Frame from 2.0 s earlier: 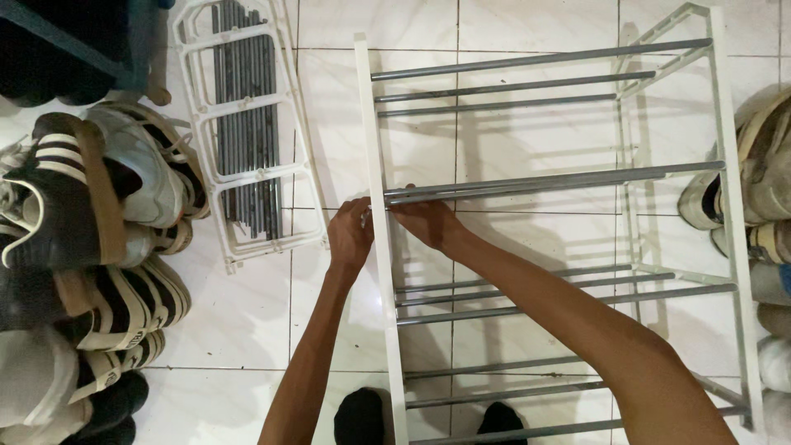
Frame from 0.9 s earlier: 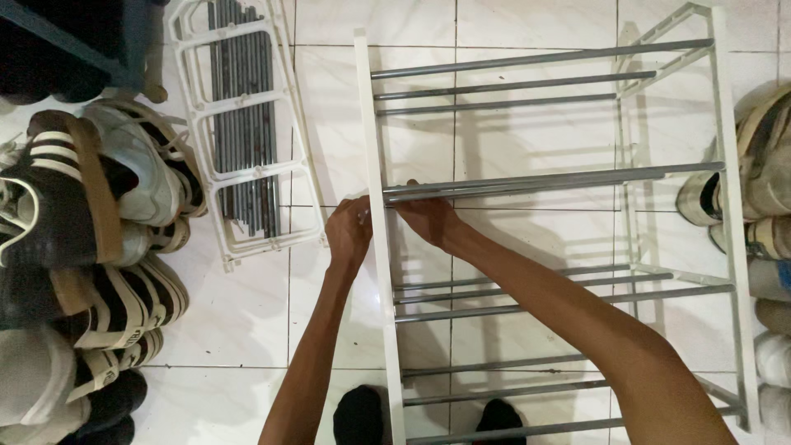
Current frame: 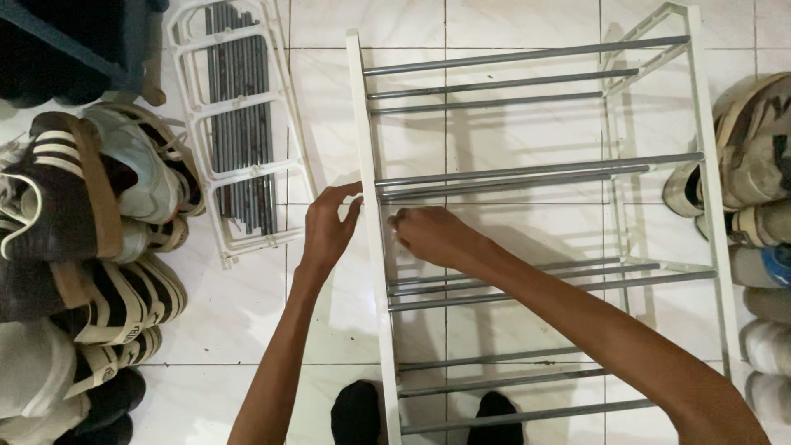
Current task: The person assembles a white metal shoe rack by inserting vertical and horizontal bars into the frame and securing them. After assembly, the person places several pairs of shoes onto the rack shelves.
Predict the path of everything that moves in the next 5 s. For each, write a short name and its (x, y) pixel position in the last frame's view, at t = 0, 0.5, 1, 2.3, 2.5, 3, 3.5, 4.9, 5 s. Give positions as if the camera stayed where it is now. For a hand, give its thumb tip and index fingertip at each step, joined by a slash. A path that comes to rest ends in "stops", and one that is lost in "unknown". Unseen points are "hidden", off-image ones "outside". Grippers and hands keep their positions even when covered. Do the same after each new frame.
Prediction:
left hand: (360, 200)/(362, 184) (361, 187)/(355, 183) (361, 193)/(355, 188) (357, 197)/(355, 191) (359, 197)/(355, 191) (360, 197)/(356, 192) (357, 197)/(356, 191) (359, 218)/(364, 197) (360, 218)/(364, 198)
right hand: (405, 237)/(403, 231) (377, 203)/(372, 183) (376, 202)/(369, 184) (380, 195)/(379, 188) (376, 197)/(377, 189) (375, 200)/(379, 180) (391, 203)/(401, 198) (393, 202)/(401, 199) (399, 203)/(405, 202)

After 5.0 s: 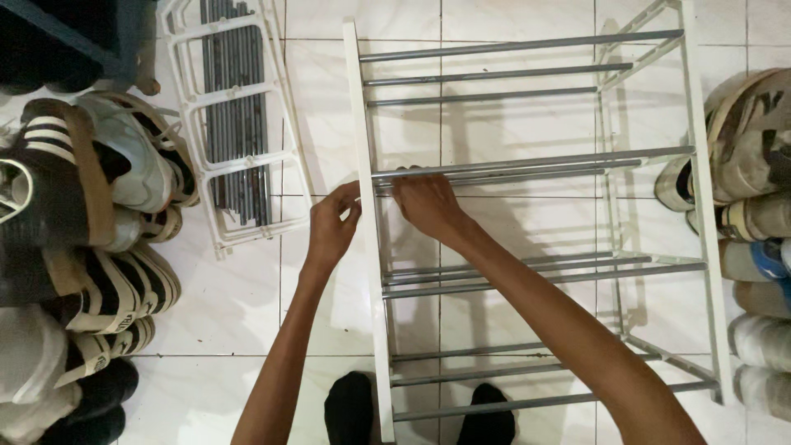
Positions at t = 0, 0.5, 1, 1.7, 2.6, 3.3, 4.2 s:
white shoe rack with gray bars: (525, 221) (524, 218) (528, 219) (530, 220) (525, 235) (525, 236) (516, 284)
left hand: (357, 202)/(362, 182) (370, 208)/(361, 185) (375, 207)/(368, 181) (368, 207)/(368, 183) (361, 166)/(354, 161) (365, 167)/(356, 164) (338, 152)/(317, 130)
right hand: (396, 189)/(402, 188) (401, 202)/(398, 195) (388, 183)/(393, 187) (392, 183)/(397, 184) (383, 187)/(383, 164) (378, 186)/(384, 184) (366, 275)/(375, 266)

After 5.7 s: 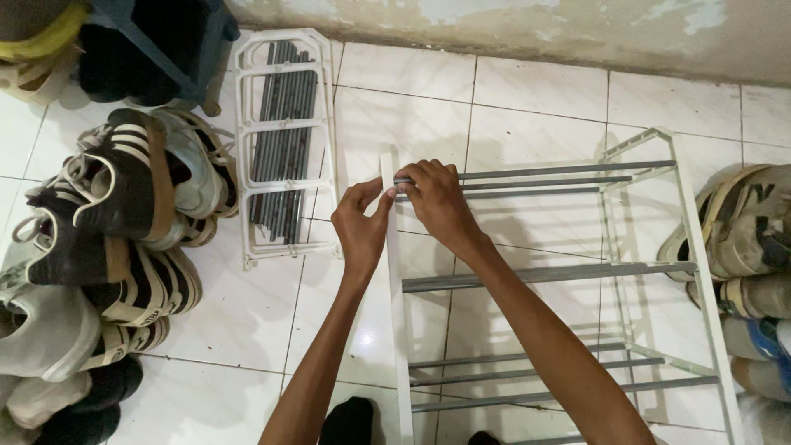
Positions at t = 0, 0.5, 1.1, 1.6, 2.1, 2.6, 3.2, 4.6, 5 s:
left hand: (394, 190)/(381, 181) (396, 192)/(385, 184) (372, 184)/(381, 179) (384, 204)/(383, 189) (386, 200)/(391, 183) (387, 202)/(395, 182) (384, 208)/(394, 187) (392, 204)/(399, 190) (392, 209)/(394, 195)
right hand: (400, 185)/(400, 178) (403, 186)/(404, 184) (404, 191)/(407, 177) (417, 204)/(417, 192) (414, 193)/(417, 195) (415, 197)/(419, 199) (418, 199)/(422, 202) (417, 199)/(422, 197) (424, 225)/(432, 227)

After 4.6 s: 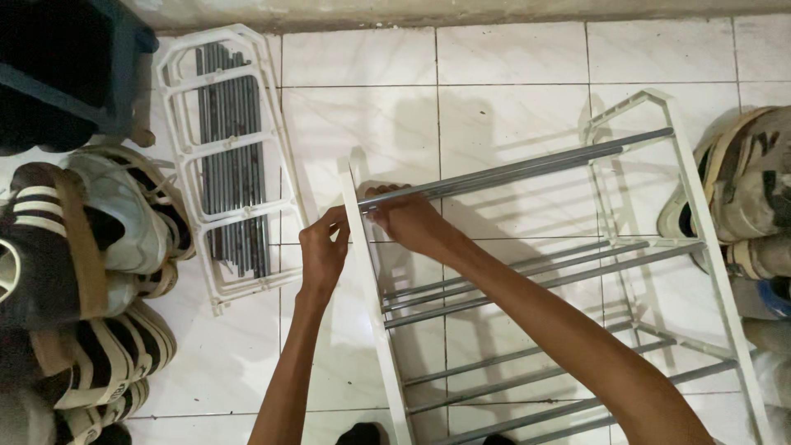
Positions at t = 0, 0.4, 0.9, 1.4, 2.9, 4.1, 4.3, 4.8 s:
white shoe rack with gray bars: (531, 328) (527, 330) (532, 331) (533, 333) (536, 333) (528, 347) stops
left hand: (346, 222)/(351, 205) (348, 224)/(348, 209) (350, 221)/(353, 207) (350, 222)/(352, 207) (353, 221)/(355, 210) (325, 219)/(329, 204) (346, 224)/(331, 203) (355, 222)/(340, 198)
right hand: (372, 214)/(378, 210) (386, 238)/(395, 238) (377, 210)/(382, 212) (376, 209)/(382, 209) (367, 213)/(379, 214) (382, 225)/(384, 210) (384, 209)/(381, 199) (383, 204)/(377, 200)

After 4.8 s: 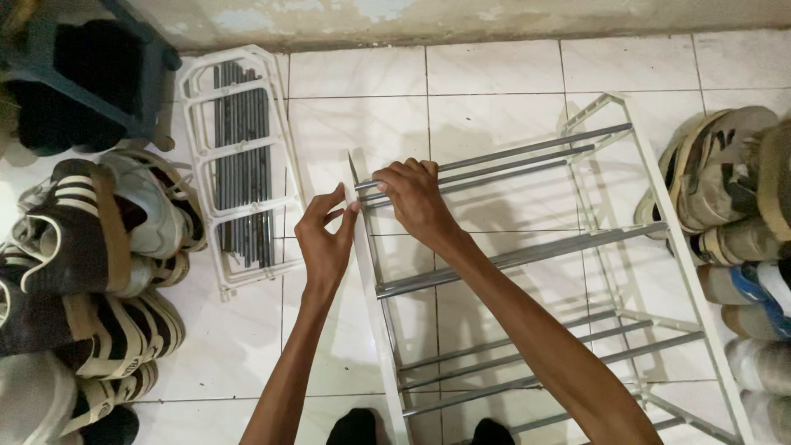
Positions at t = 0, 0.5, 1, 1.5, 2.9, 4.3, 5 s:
white shoe rack with gray bars: (514, 305) (515, 310) (505, 307) (505, 304) (495, 265) (481, 244) (473, 245)
left hand: (356, 200)/(343, 182) (360, 208)/(337, 185) (367, 213)/(335, 192) (368, 210)/(335, 189) (406, 234)/(409, 212) (456, 288)/(455, 273) (345, 232)/(334, 199)
right hand: (380, 185)/(375, 182) (379, 185)/(376, 182) (395, 178)/(390, 172) (395, 176)/(392, 172) (483, 213)/(488, 213) (472, 291)/(475, 284) (606, 206)/(630, 186)

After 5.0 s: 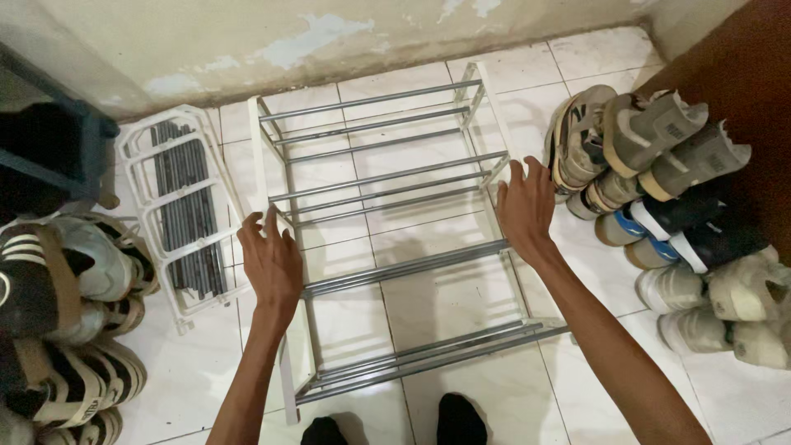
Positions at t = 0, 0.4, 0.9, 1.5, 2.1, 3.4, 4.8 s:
white shoe rack with gray bars: (398, 232) (398, 233) (394, 201) (385, 164) (379, 136) (372, 107) (356, 54)
left hand: (286, 238)/(271, 210) (271, 242)/(258, 211) (251, 212)/(228, 176) (224, 199)/(189, 173) (230, 206)/(190, 189) (249, 205)/(209, 193) (312, 117)/(313, 107)
right hand: (500, 184)/(513, 164) (513, 178)/(523, 177) (532, 153)/(541, 151) (561, 139)/(571, 131) (559, 145)/(574, 135) (524, 146)/(537, 141) (397, 106)/(398, 92)

